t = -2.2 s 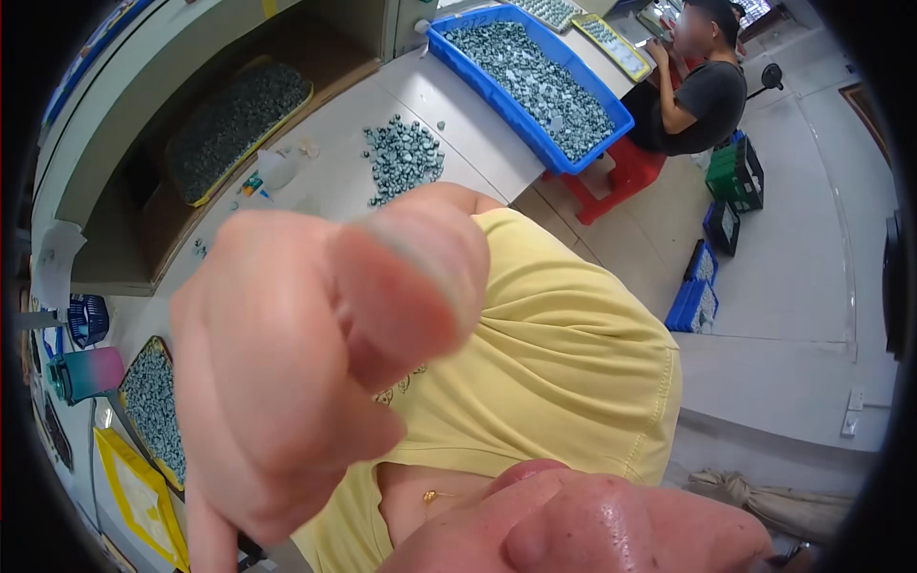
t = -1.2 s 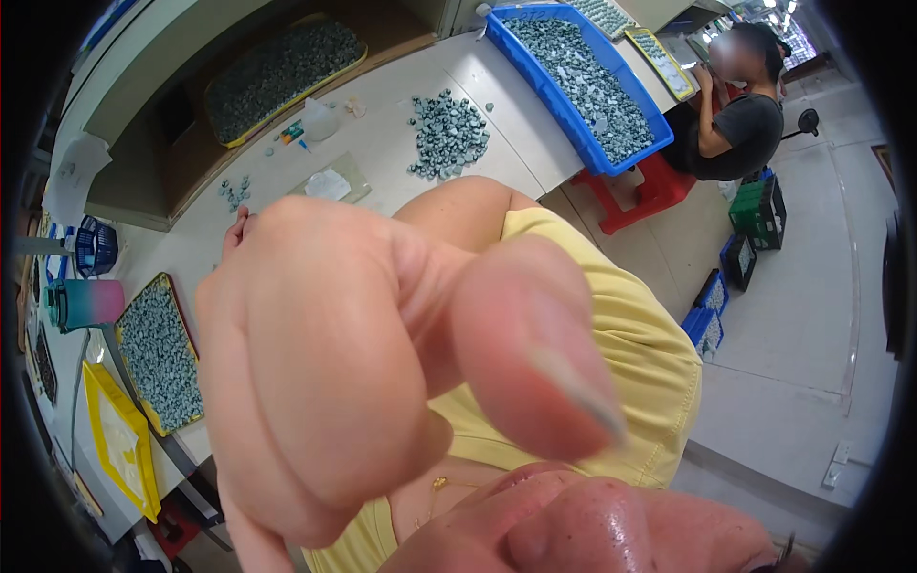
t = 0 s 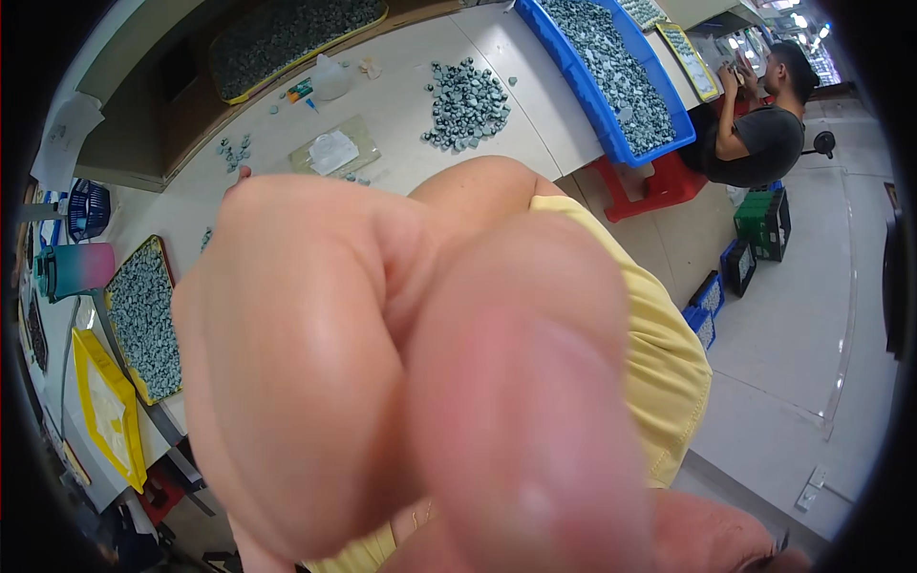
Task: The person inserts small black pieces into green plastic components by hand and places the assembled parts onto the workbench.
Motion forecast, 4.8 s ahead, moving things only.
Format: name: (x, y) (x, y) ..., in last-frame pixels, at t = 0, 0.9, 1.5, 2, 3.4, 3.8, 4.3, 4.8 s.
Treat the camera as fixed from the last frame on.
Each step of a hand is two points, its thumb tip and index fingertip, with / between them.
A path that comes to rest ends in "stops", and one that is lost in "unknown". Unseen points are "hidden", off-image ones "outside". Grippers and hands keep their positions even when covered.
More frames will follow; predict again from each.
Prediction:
small black and green piece: hidden hidden hidden (254, 164) (262, 153) (254, 151) (249, 169) (239, 184)
left hand: (242, 166)/(244, 179) (224, 193)/(231, 177) (226, 176)/(236, 172) (233, 195)/(249, 190) (240, 186)/(252, 173) (232, 182)/(241, 173) (231, 181)/(240, 196) unknown
right hand: (277, 493)/(436, 424) (332, 48)/(337, 75) (384, 63)/(385, 54) (262, 169)/(247, 155) (280, 154)/(266, 153) (265, 155)/(260, 148) (260, 170)/(255, 165) (257, 185)/(244, 182)

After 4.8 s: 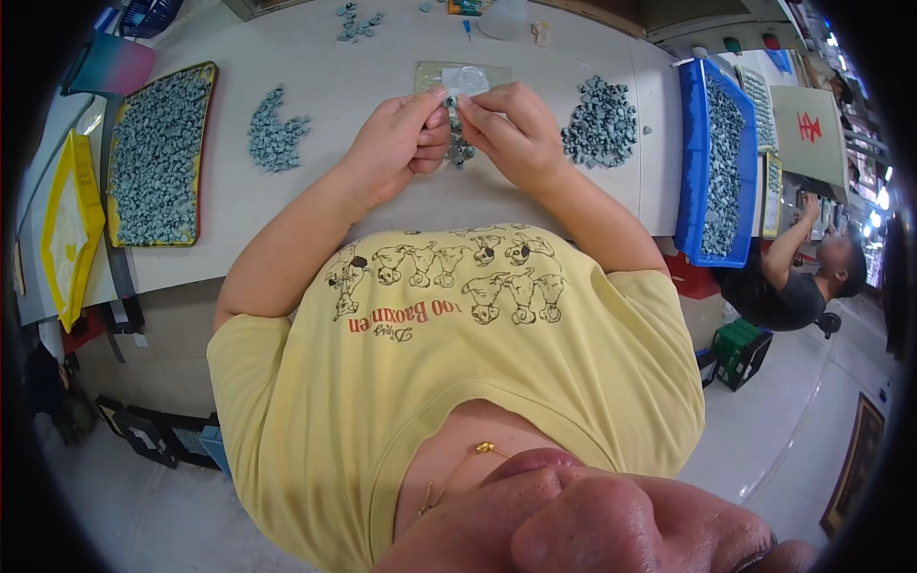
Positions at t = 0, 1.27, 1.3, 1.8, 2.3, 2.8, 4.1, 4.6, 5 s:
small black and green piece: hidden hidden hidden (550, 70) (451, 102) (451, 105) (455, 67) (453, 68) (438, 84)
small green plastic component: hidden hidden hidden hidden hidden hidden hidden (399, 87) (418, 83)
right hand: (467, 117)/(468, 108) (589, 66)/(586, 55) (590, 70)/(587, 58) (555, 81)/(553, 65) (455, 115)/(453, 92) (456, 116)/(460, 101) (466, 81)/(467, 68) (462, 75)/(464, 73) (451, 96)/(453, 88)

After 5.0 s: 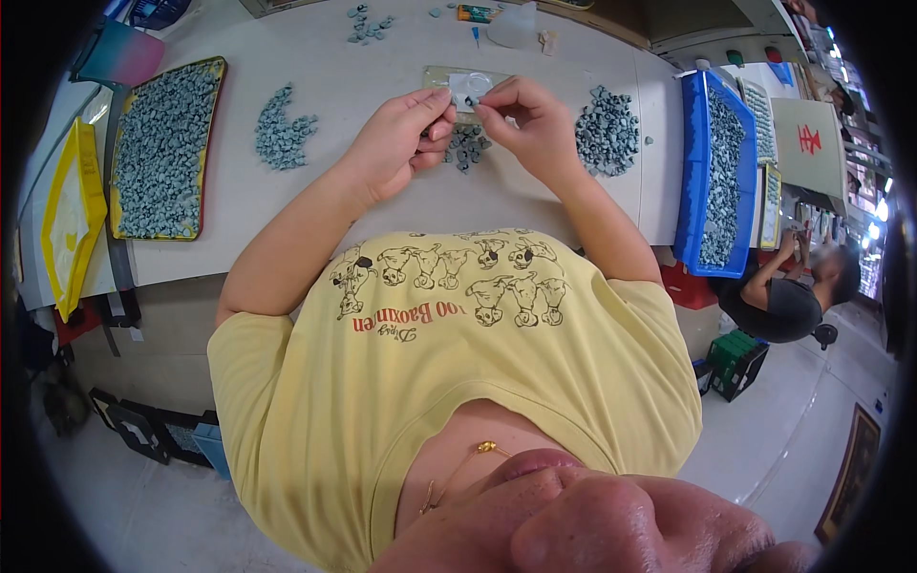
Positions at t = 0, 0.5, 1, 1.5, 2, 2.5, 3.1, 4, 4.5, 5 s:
small green plastic component: (451, 99) (456, 102) (465, 106) (469, 107) (472, 105) stops
left hand: (446, 91)/(450, 116) (450, 92)/(447, 122) (457, 96)/(457, 125) (461, 100)/(464, 126) (460, 100)/(468, 122) (463, 98)/(466, 122) (466, 97)/(469, 122) (469, 100)/(469, 126) stops

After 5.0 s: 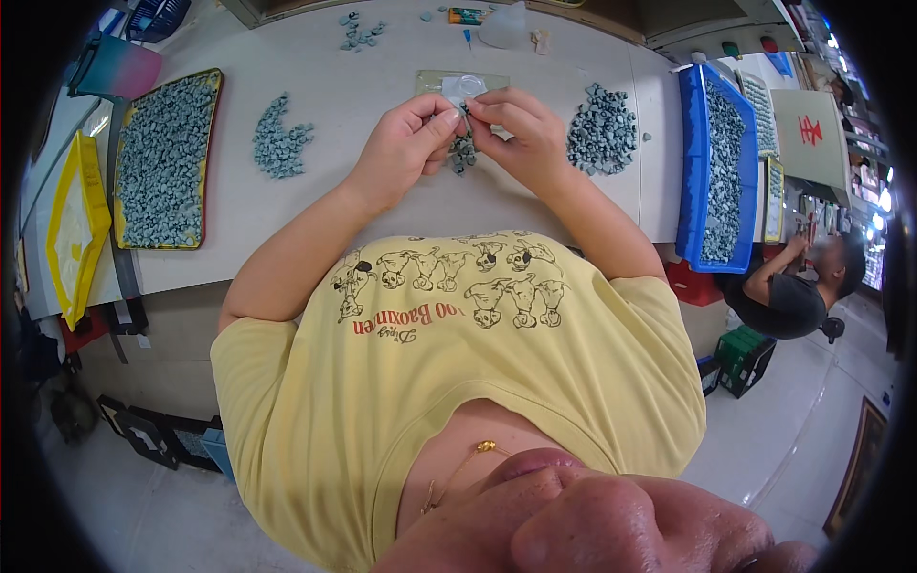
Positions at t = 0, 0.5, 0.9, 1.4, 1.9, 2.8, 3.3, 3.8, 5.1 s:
left hand: (454, 113)/(458, 132) (455, 113)/(458, 133) (455, 116)/(457, 137) (453, 111)/(462, 129) (458, 111)/(471, 125) (455, 106)/(458, 128) (456, 104)/(457, 125) (456, 104)/(463, 122) (440, 110)/(433, 136)
right hand: (474, 119)/(475, 112) (475, 121)/(476, 108) (478, 117)/(476, 105) (489, 115)/(493, 105) (486, 123)/(483, 111) (481, 118)/(478, 106) (479, 113)/(475, 101) (480, 110)/(473, 90) (478, 125)/(481, 107)

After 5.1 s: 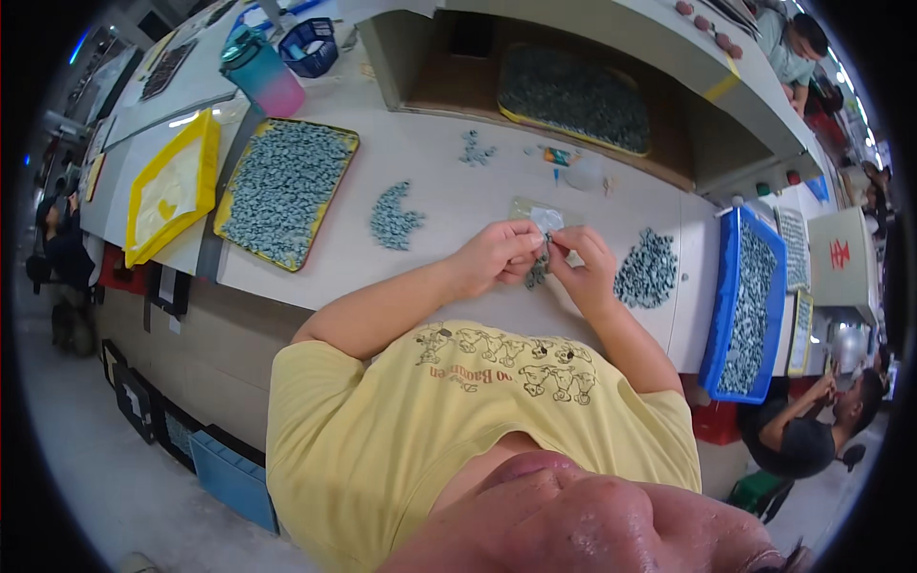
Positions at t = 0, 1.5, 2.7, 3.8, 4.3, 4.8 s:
left hand: (538, 236)/(533, 248) (624, 277)/(616, 288) (570, 247)/(567, 259) (554, 260)/(547, 270) (525, 227)/(533, 228) (520, 243)/(527, 255)
right hand: (553, 247)/(556, 238) (630, 293)/(638, 291) (580, 253)/(581, 244) (625, 239)/(622, 229) (609, 275)/(605, 265) (538, 256)/(538, 246)

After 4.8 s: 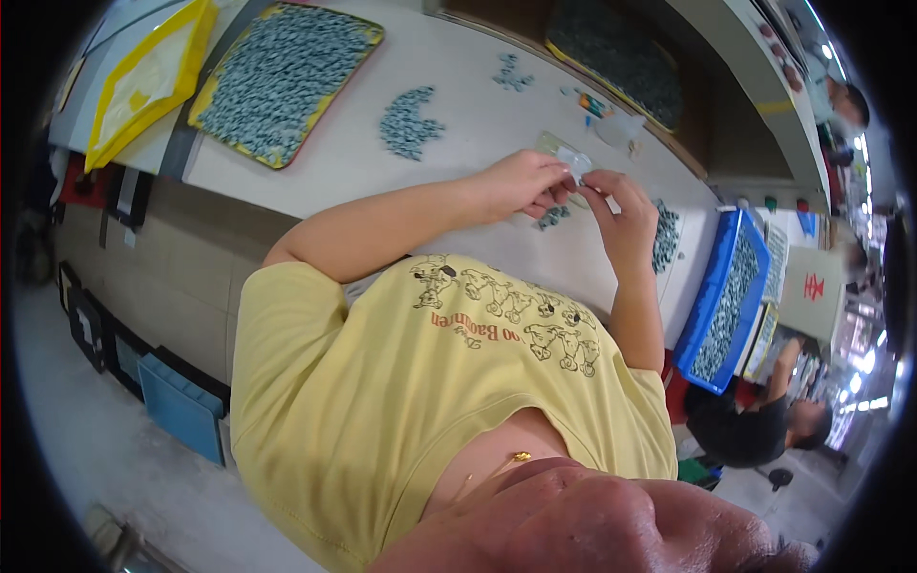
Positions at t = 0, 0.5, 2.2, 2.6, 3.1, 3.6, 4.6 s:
left hand: (567, 171)/(571, 188) (569, 172)/(570, 183) (584, 160)/(578, 178) (590, 165)/(584, 180) (595, 177)/(585, 192) (589, 174)/(592, 184) (593, 178)/(591, 208)
right hand: (587, 192)/(592, 181) (580, 188)/(581, 176) (598, 183)/(605, 178) (592, 185)/(598, 180) (627, 193)/(630, 181) (640, 228)/(638, 217) (600, 196)/(601, 182)

